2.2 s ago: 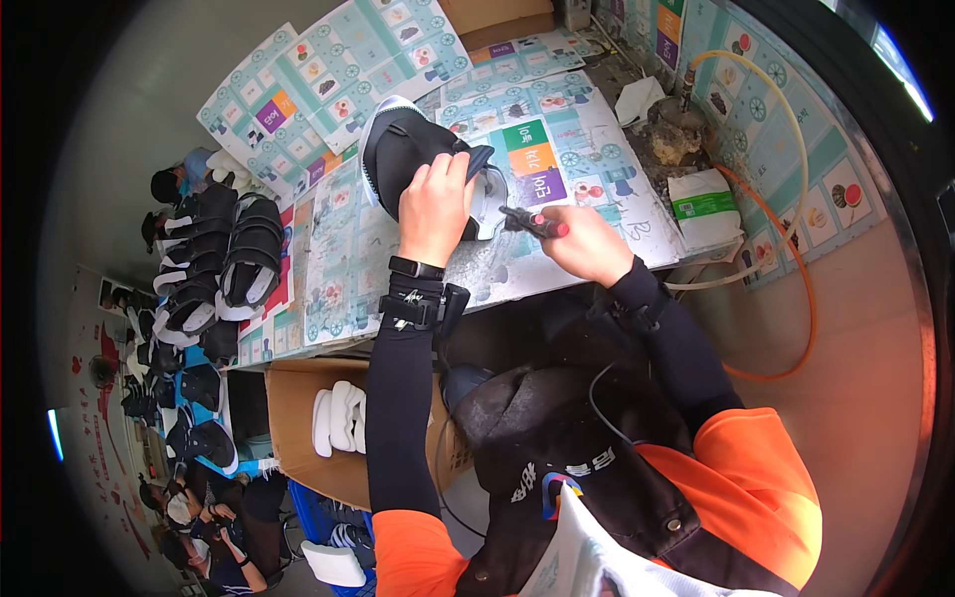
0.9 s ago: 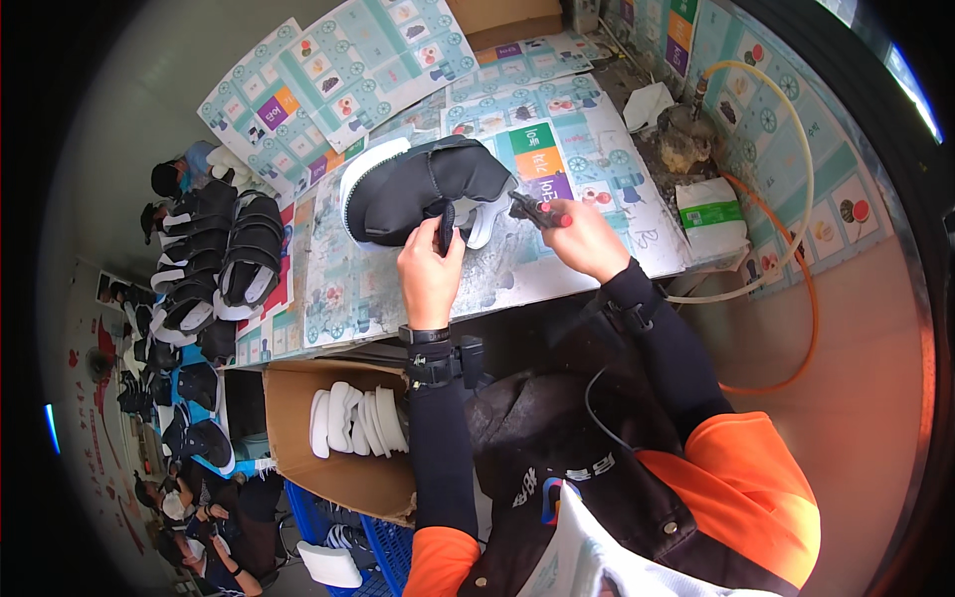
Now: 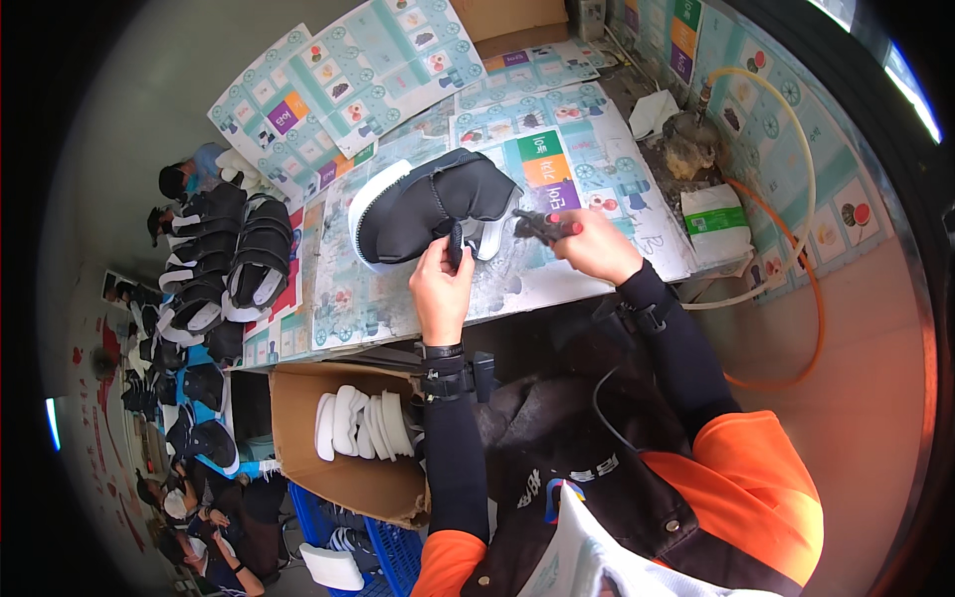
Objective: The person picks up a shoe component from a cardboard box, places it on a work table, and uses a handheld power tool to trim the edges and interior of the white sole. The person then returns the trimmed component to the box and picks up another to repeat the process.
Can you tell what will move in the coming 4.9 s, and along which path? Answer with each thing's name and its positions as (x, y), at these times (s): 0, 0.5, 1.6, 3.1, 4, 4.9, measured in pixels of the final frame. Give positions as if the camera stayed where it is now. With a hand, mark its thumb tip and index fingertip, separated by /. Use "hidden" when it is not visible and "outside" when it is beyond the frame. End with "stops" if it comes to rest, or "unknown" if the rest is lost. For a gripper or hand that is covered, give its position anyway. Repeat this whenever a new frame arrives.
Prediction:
black shoe upper with white toe lining: (430, 207) (429, 197) (447, 286) (452, 219) (419, 190) (428, 216)
spray gun with red knob: (545, 228) (580, 207) (637, 218) (604, 270) (623, 262) (592, 289)
left hand: (467, 249)/(454, 243) (409, 228)/(405, 232) (369, 316)/(370, 297) (411, 194)/(417, 211) (374, 169)/(371, 172) (389, 179)/(384, 170)
right hand: (558, 249)/(554, 250) (591, 231)/(593, 220) (491, 222)/(505, 229) (600, 305)/(598, 289) (619, 298)/(611, 281) (597, 317)/(592, 304)

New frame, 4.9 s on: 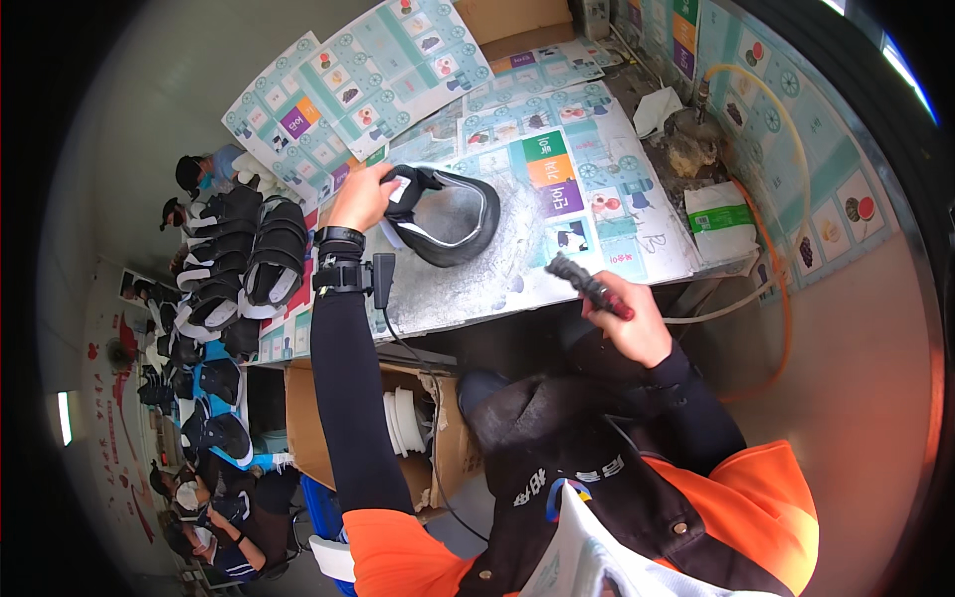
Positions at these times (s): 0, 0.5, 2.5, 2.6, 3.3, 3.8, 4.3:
black shoe upper with white toe lining: (440, 215) (439, 223) (271, 281) stops
spray gun with red knob: (589, 287) (584, 284) (635, 187) stops
left hand: (395, 180)/(391, 171) (415, 185)/(416, 173) (292, 400)/(297, 396) (392, 415)/(386, 412) (454, 420)/(450, 429) stops
right hand: (595, 314)/(591, 302) (589, 319)/(583, 304) (597, 220)/(584, 200) (588, 224)/(576, 208) (550, 248)/(554, 242) (560, 240)/(563, 225) (570, 254)/(562, 247)

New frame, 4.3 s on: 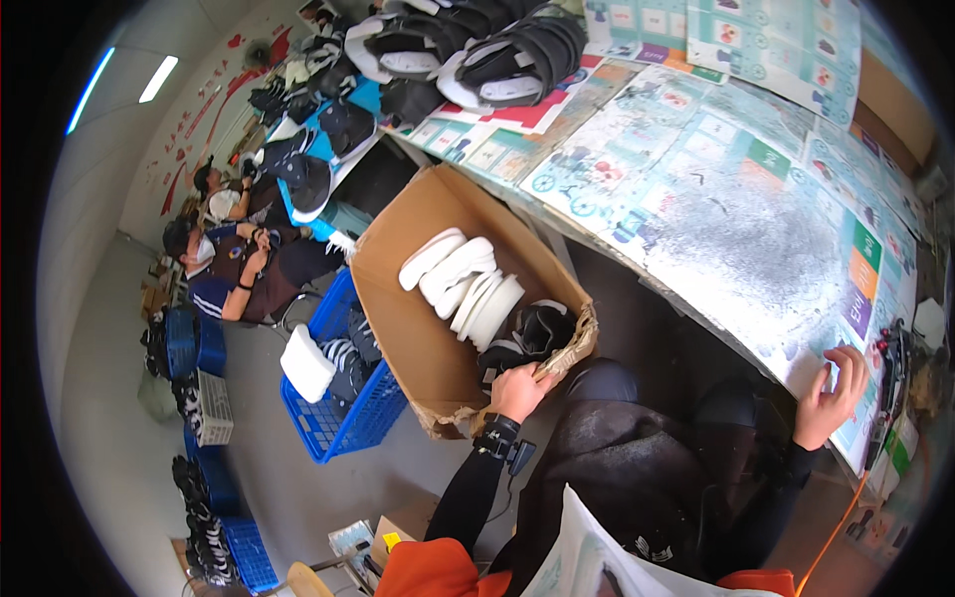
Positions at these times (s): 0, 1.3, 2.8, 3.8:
left hand: (553, 373)/(538, 374) (560, 375)/(544, 371) (559, 74)/(536, 94) (547, 86)/(538, 93)
right hand: (831, 367)/(834, 356) (835, 369)/(836, 361) (823, 382)/(828, 371) (823, 385)/(827, 373)

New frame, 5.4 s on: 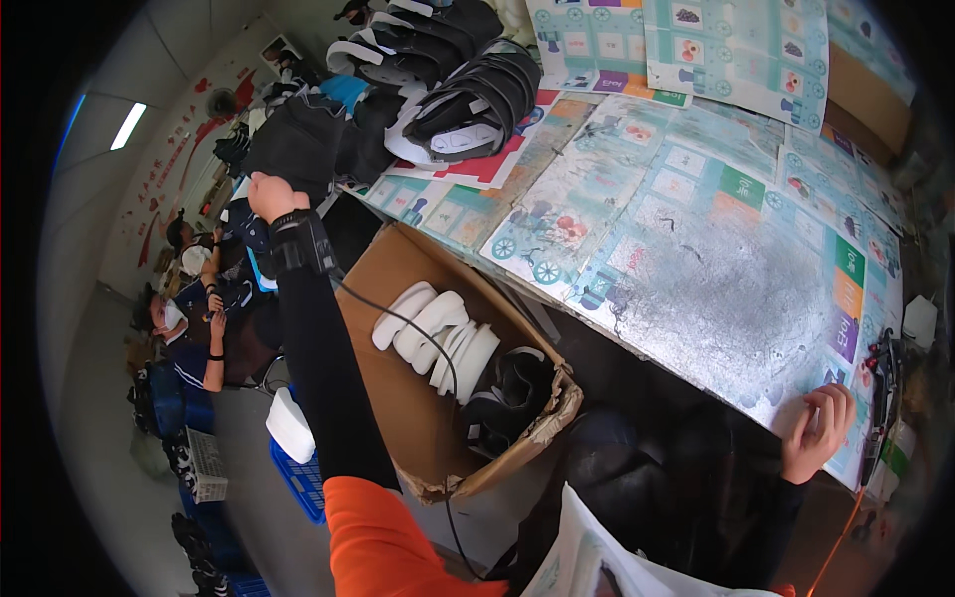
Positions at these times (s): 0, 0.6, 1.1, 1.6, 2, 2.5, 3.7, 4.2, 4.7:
black shoe upper with white toe lining: (281, 146) (380, 308) (354, 257) (454, 169) stops
nested bunch of black shoe uppers: (324, 142) (537, 299) (910, 248) (813, 304) (604, 455) (456, 430) (570, 546) (615, 473) (575, 516)
left hand: (252, 164)/(261, 161) (423, 376)/(428, 360) (339, 305)/(345, 291) (489, 195)/(462, 182) (499, 432)/(492, 406) (420, 460)/(421, 441) (545, 524)/(550, 485) (543, 496)/(534, 471) (553, 499)/(541, 462)
right hand: (816, 409)/(817, 401) (597, 397)/(628, 375) (890, 372)/(905, 346) (846, 442)/(845, 418) (709, 467)/(718, 406) unknown

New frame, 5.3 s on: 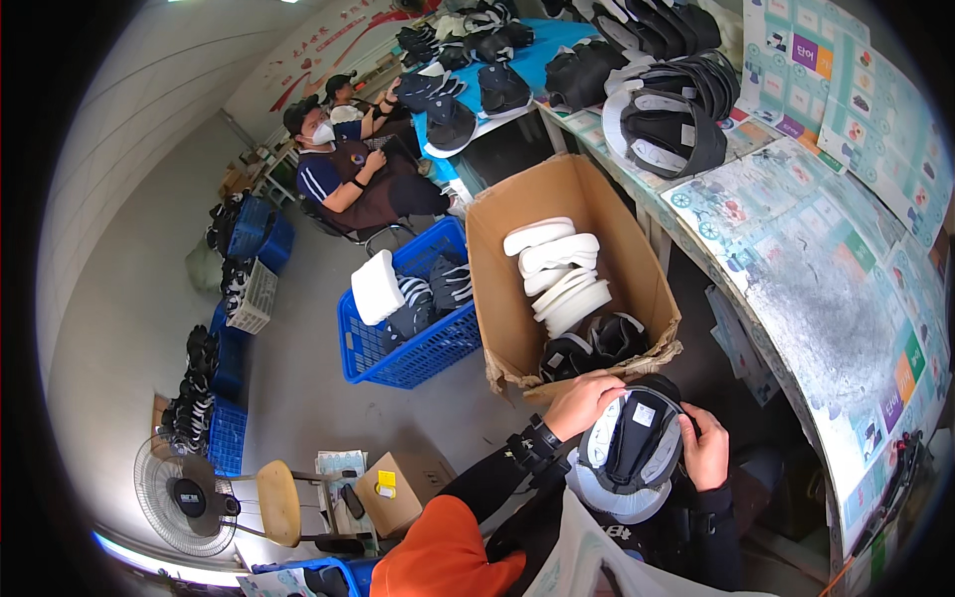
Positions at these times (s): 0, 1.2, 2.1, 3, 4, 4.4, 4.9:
left hand: (625, 393)/(621, 386) (630, 387)/(626, 383) (621, 405)/(638, 371) (625, 385)/(626, 341) (623, 387)/(621, 376) (641, 393)/(636, 361) (627, 384)/(623, 358)
right hand: (684, 417)/(688, 404) (686, 426)/(691, 391) (718, 403)/(667, 402) (705, 416)/(715, 377) (676, 415)/(692, 387) outside/(701, 548) (714, 510)/(727, 385)

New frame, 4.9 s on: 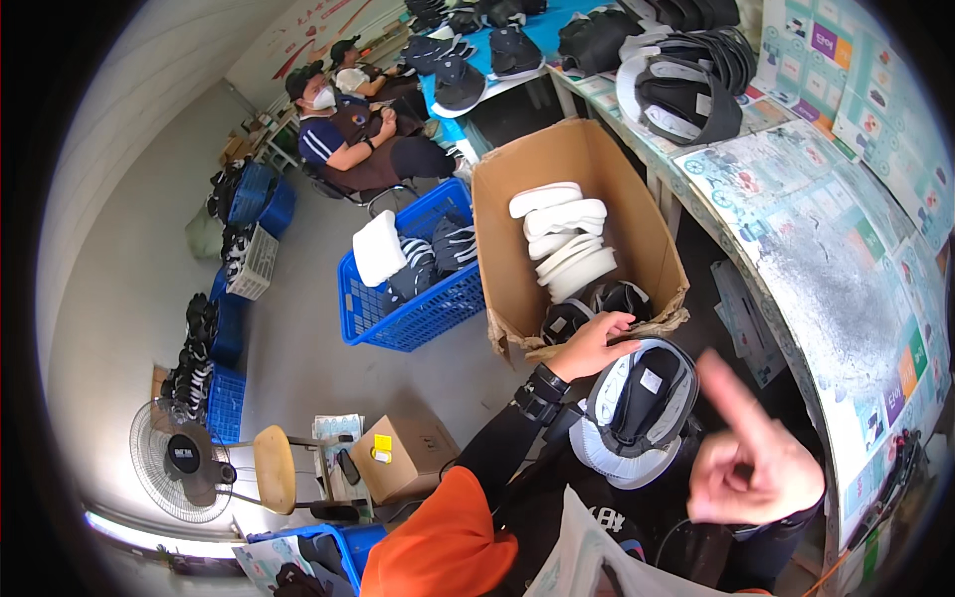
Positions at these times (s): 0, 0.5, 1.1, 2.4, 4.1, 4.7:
nested bunch of black shoe uppers: (637, 410) (635, 413) (638, 415) (645, 417) (637, 429) (684, 411)
left hand: (636, 348)/(632, 321) (640, 363)/(632, 329) (649, 347)/(642, 341) (622, 347)/(623, 346) (635, 353)/(638, 355) (660, 350)/(672, 338)
right hand: (733, 480)/(751, 345) (732, 388)/(771, 320) (696, 373)/(702, 372) (696, 373)/(697, 376) (710, 383)/(705, 392) (743, 382)/(745, 389)

